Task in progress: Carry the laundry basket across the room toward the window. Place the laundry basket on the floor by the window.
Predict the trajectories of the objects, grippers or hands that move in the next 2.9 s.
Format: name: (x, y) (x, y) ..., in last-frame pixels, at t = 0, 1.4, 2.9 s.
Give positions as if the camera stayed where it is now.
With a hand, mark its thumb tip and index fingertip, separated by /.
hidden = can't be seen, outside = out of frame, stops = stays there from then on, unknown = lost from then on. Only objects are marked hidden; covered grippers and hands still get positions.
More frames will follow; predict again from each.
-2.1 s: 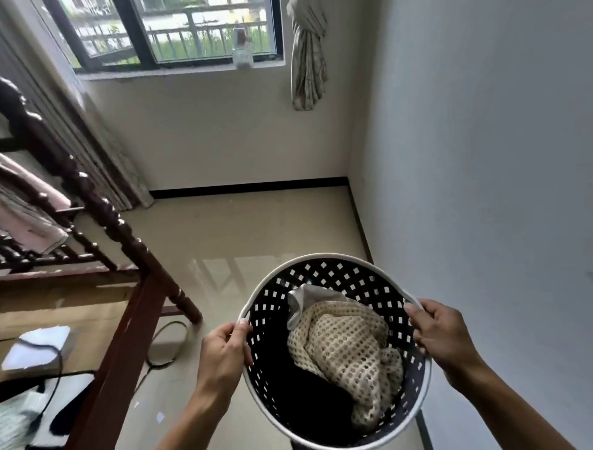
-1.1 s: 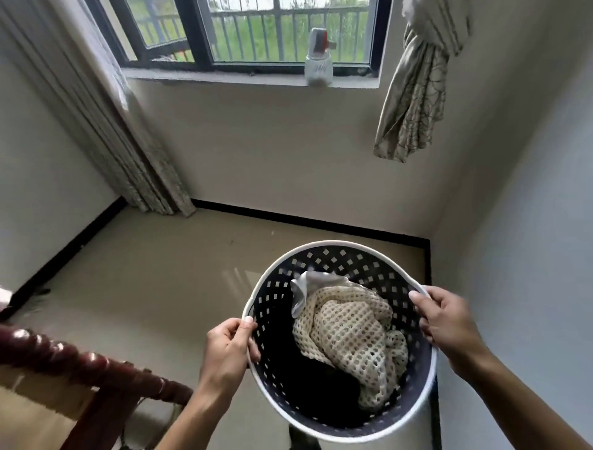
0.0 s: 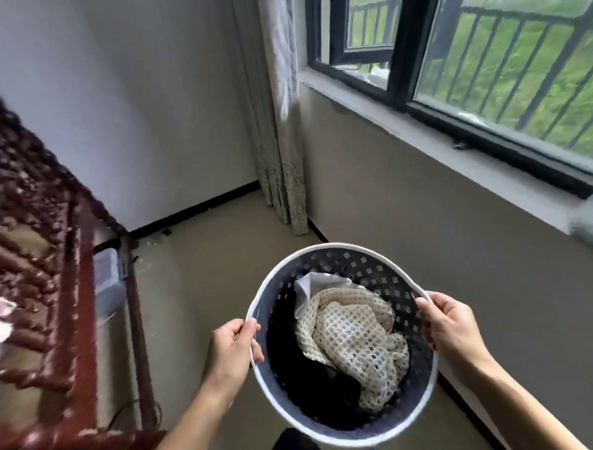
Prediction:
round perforated laundry basket with clothes: (342, 344) (214, 133) (230, 191)
left hand: (252, 319)/(260, 333) (174, 139)/(180, 145) (210, 197)/(212, 199)
right hand: (415, 297)/(404, 300) (236, 115)/(235, 117) (247, 187)/(248, 189)

